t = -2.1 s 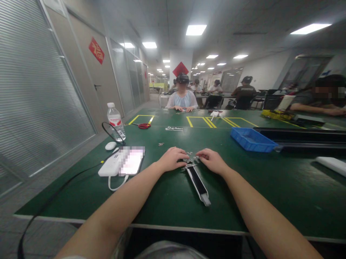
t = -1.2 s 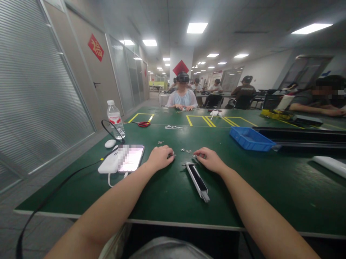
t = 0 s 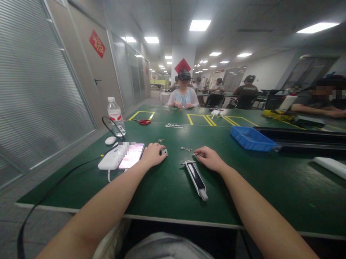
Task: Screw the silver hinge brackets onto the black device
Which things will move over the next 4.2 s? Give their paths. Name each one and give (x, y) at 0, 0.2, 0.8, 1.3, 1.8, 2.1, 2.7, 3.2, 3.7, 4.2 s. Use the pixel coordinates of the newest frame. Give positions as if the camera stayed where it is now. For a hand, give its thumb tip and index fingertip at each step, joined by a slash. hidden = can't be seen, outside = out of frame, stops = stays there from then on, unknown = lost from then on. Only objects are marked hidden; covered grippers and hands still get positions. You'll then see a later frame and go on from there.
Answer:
black device with white-silver frame: (196, 178) (196, 178) (194, 180) (183, 177) (183, 170) (182, 169) (171, 154) (175, 160) (176, 154) (177, 158)
small silver fastener: hidden hidden hidden hidden hidden hidden (194, 154) (193, 153) (192, 153) (188, 146)
left hand: (167, 153)/(166, 149) (164, 151)/(163, 146) (183, 166)/(182, 166) (178, 161)/(177, 162) (179, 152)/(178, 156) (186, 152)/(183, 150) (171, 139)/(175, 143) (180, 145)/(180, 151) (185, 153)/(179, 143) (187, 154)/(184, 153)
right hand: (198, 156)/(194, 154) (198, 156)/(194, 153) (187, 160)/(192, 165) (189, 161)/(190, 166) (189, 155)/(191, 158) (189, 152)/(190, 154) (197, 151)/(195, 149) (194, 155)/(193, 152) (193, 153)/(193, 154) (188, 146)/(188, 146)

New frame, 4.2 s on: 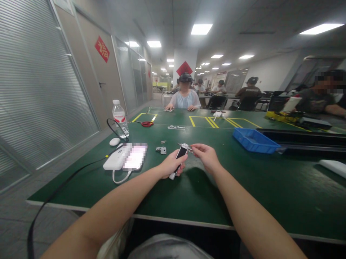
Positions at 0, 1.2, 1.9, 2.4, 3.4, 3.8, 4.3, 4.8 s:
black device with white-silver frame: (180, 159) (181, 163) (181, 162) (181, 163) (181, 163) (182, 163) (183, 165) (185, 168)
small silver fastener: (191, 147) (190, 148) (191, 149) (189, 149) (199, 155) stops
left hand: (190, 155)/(187, 154) (190, 159)/(186, 156) (190, 159)/(185, 157) (190, 159)/(186, 157) (189, 160)/(186, 156) (189, 160)/(188, 156) (190, 160)/(182, 150) (191, 163)/(183, 152)
right hand: (190, 147)/(190, 147) (189, 149)/(191, 148) (190, 150)/(192, 149) (188, 150)/(191, 149) (201, 151)/(199, 147) (203, 155)/(203, 153) (199, 157)/(199, 157) (199, 156)/(198, 156)

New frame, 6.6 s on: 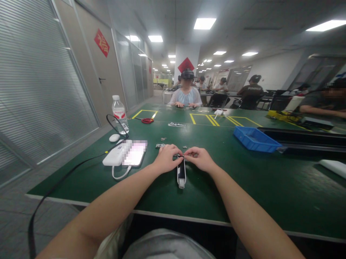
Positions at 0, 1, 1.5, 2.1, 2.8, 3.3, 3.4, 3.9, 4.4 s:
left hand: (182, 158)/(182, 157) (182, 157)/(183, 156) (179, 155)/(181, 153) (170, 154)/(173, 153) (173, 156)/(175, 156) stops

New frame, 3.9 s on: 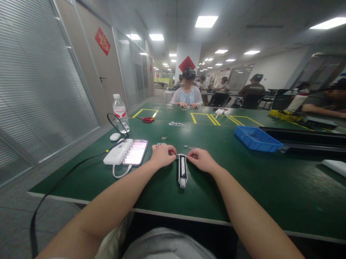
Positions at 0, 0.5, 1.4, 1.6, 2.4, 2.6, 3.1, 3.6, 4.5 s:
right hand: (188, 158)/(188, 159) (189, 157)/(188, 159) (189, 157)/(188, 159) (189, 158)/(188, 159) (189, 158)/(188, 160) (189, 157)/(188, 159) (189, 157)/(187, 159) (189, 157)/(187, 159) (199, 155)/(192, 147)

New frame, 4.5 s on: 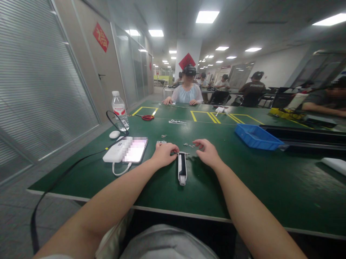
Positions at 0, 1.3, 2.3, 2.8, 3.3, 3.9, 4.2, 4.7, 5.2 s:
right hand: (199, 152)/(192, 145) (197, 153)/(195, 153) (192, 155)/(191, 150) (191, 155)/(189, 148) (191, 156)/(189, 149) (190, 156)/(188, 149) (191, 154)/(189, 149) stops

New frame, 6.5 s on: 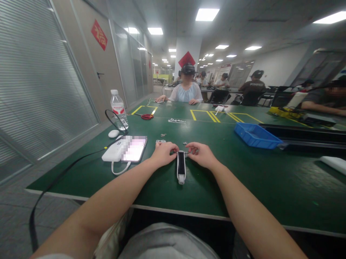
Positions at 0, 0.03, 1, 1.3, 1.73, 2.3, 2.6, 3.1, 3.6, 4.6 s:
right hand: (190, 155)/(186, 149) (190, 155)/(186, 149) (187, 155)/(184, 149) (187, 155)/(184, 149) (191, 154)/(186, 145) (197, 152)/(194, 142) (200, 152)/(196, 147) (186, 148)/(190, 143) (182, 150)/(186, 144) (187, 151)/(187, 148)

